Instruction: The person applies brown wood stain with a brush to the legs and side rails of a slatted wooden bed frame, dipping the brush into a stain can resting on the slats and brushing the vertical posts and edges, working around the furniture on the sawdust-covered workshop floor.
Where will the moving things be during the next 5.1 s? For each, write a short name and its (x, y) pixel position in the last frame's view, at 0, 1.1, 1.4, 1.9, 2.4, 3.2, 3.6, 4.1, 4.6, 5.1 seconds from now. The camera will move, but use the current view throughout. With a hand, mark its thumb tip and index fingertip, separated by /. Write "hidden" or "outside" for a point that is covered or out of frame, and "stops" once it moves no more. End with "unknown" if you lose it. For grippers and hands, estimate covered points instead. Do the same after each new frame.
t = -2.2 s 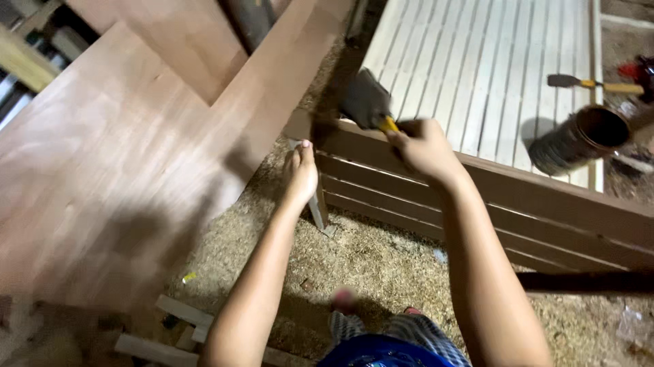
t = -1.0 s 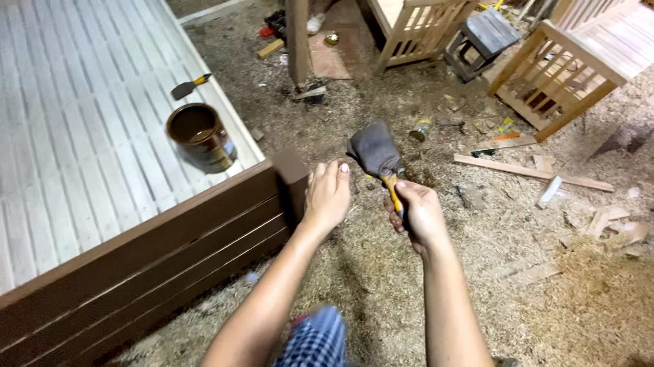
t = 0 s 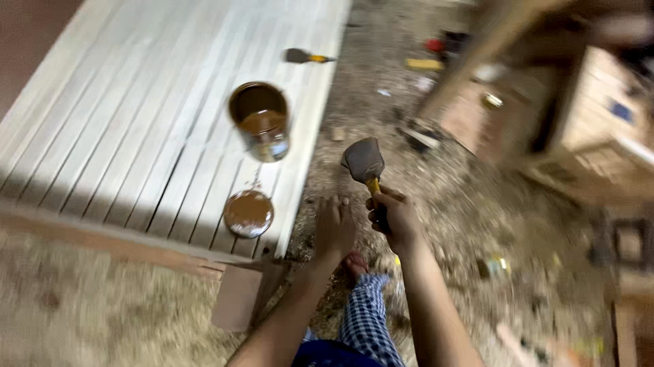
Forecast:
cloth-wrapped brush with yellow handle: (370, 176) (246, 122) (245, 115) (259, 105) (269, 113) (246, 204) (243, 199) (249, 199) (236, 201) (246, 199)
left hand: (347, 200)/(332, 193) (271, 199)/(261, 207) (269, 192)/(260, 200) (270, 190)/(260, 198) (272, 191)/(262, 197) (270, 218)/(259, 226) (266, 217)/(257, 224) (273, 223)/(264, 230) (278, 231)/(270, 238) (282, 224)/(270, 231)
right hand: (378, 195)/(373, 185) (257, 122)/(258, 117) (258, 117)/(260, 111) (279, 109)/(278, 110) (285, 121)/(283, 123) (264, 210)/(254, 206) (255, 194)/(252, 199) (257, 198)/(258, 197) (244, 203)/(248, 203) (256, 204)/(254, 198)

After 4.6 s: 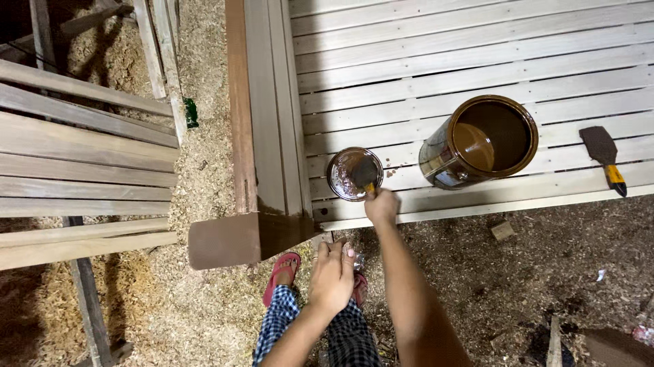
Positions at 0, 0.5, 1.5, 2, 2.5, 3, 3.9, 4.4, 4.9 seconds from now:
cloth-wrapped brush with yellow handle: (368, 181) (374, 193) (215, 40) outside outside outside outside outside outside
left hand: (349, 251)/(340, 241) (357, 255)/(347, 240) (131, 152)/(131, 128) (153, 29)/(146, 14) outside outside outside outside outside
right hand: (369, 191)/(371, 194) (373, 206)/(378, 200) (240, 96)/(242, 93) outside outside outside outside outside outside

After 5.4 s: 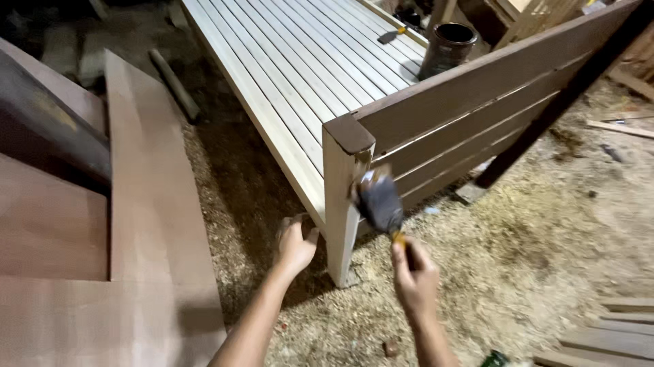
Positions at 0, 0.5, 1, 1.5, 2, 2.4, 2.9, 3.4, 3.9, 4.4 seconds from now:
cloth-wrapped brush with yellow handle: (388, 219) (405, 169) (400, 149) (388, 151) (412, 176) (364, 225) (381, 159) (358, 253) (390, 144) (362, 236)
left hand: (317, 230)/(306, 215) (317, 197)/(309, 181) (311, 183)/(302, 168) (311, 168)/(304, 149) (309, 171)/(303, 156) (308, 181)/(302, 168) (309, 184)/(304, 170) (315, 190)/(310, 176) (313, 186)/(308, 172) (313, 199)/(308, 186)
right hand: (396, 242)/(395, 234) (416, 198)/(410, 187) (413, 187)/(412, 178) (400, 186)/(397, 180) (421, 206)/(426, 194) (371, 253)/(372, 237) (392, 188)/(391, 175) (367, 274)/(365, 263) (393, 180)/(392, 165) (363, 258)/(366, 247)

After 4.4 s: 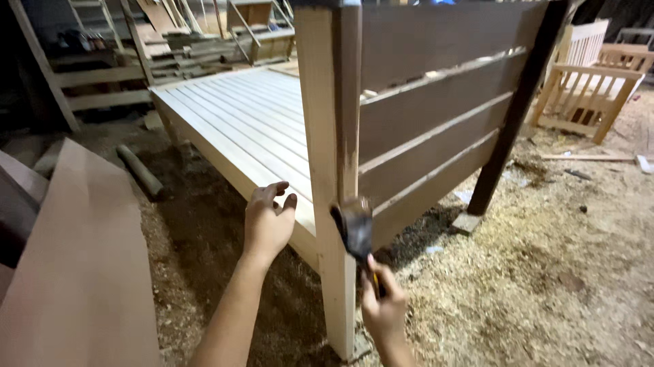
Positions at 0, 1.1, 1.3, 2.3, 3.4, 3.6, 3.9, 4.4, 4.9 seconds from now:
cloth-wrapped brush with yellow handle: (361, 248) (398, 227) (388, 259) (364, 172) (359, 314) (366, 229) (364, 309) (368, 261) (364, 171)
left hand: (294, 197)/(287, 185) (321, 207)/(317, 195) (316, 213)/(311, 201) (296, 224)/(286, 210) (297, 242)/(290, 229) (295, 237)/(285, 225) (303, 243)/(296, 231) stops
right hand: (368, 278)/(368, 262) (397, 262)/(392, 262) (385, 287)/(383, 282) (379, 208)/(376, 209) (360, 337)/(362, 325) (366, 264)/(370, 253) (365, 338)/(369, 321) (372, 289)/(361, 294) (372, 204)/(366, 227)

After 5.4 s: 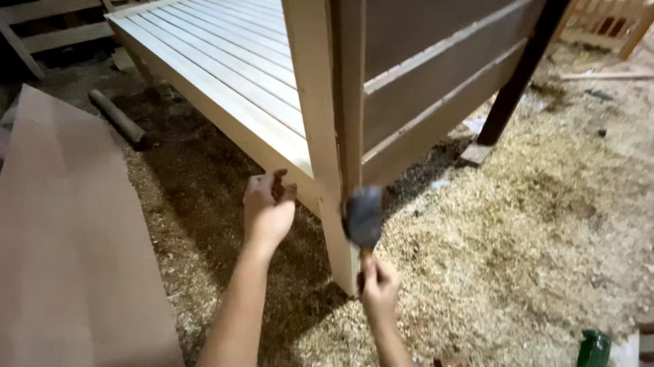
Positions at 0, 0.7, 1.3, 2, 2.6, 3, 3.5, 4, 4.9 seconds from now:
cloth-wrapped brush with yellow handle: (364, 234) outside (359, 167) (358, 193) (347, 239) (347, 293) (352, 296) (351, 302) (347, 291)
left hand: (295, 187)/(286, 175) (289, 171)/(282, 159) (294, 142)/(284, 126) (290, 162)/(281, 146) (295, 238)/(281, 219) (299, 265)/(288, 254) (318, 280)/(308, 269) (312, 283)/(300, 272) (287, 298)/(281, 289)
right hand: (367, 261)/(358, 270) (383, 29)/(363, 52) (371, 189)/(355, 188) (371, 226)/(362, 219) (351, 270)/(340, 280) (346, 309)/(331, 316) (350, 310)/(341, 316) (355, 310)/(336, 317) (346, 306)/(337, 316)

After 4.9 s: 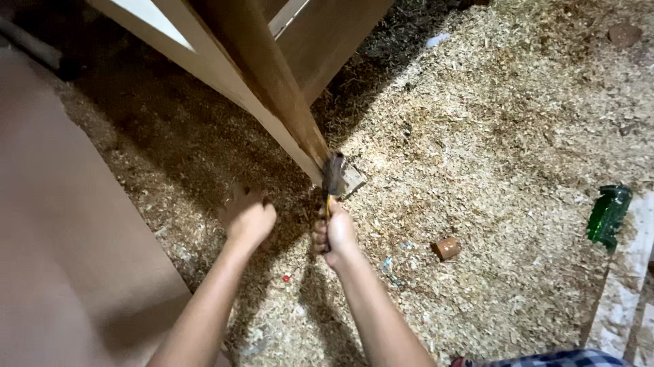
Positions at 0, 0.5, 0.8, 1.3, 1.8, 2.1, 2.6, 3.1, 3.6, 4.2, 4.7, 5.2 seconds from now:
cloth-wrapped brush with yellow handle: (331, 188) (335, 194) (341, 196) (334, 207) (321, 150) (339, 178) (339, 168) (314, 164) (306, 169) (296, 117) (322, 148) outside
left hand: (267, 208)/(259, 199) (287, 204)/(278, 220) (285, 207)/(278, 216) (289, 206)/(280, 212) (271, 195)/(264, 183) (275, 198)/(263, 186) (278, 198)/(274, 186) (272, 200)/(264, 183) (262, 182)/(255, 175) (241, 159)/(226, 150) (247, 133)/(232, 128) (218, 81)/(216, 80)
right hand: (332, 203)/(323, 215) (335, 202)/(325, 214) (339, 199)/(332, 209) (331, 207)/(324, 217) (322, 179)/(311, 198) (334, 191)/(324, 204) (345, 186)/(338, 206) (306, 193)/(293, 204) (298, 202)/(288, 216) (289, 150)/(276, 168) (318, 175)/(308, 188) (262, 19)/(252, 44)

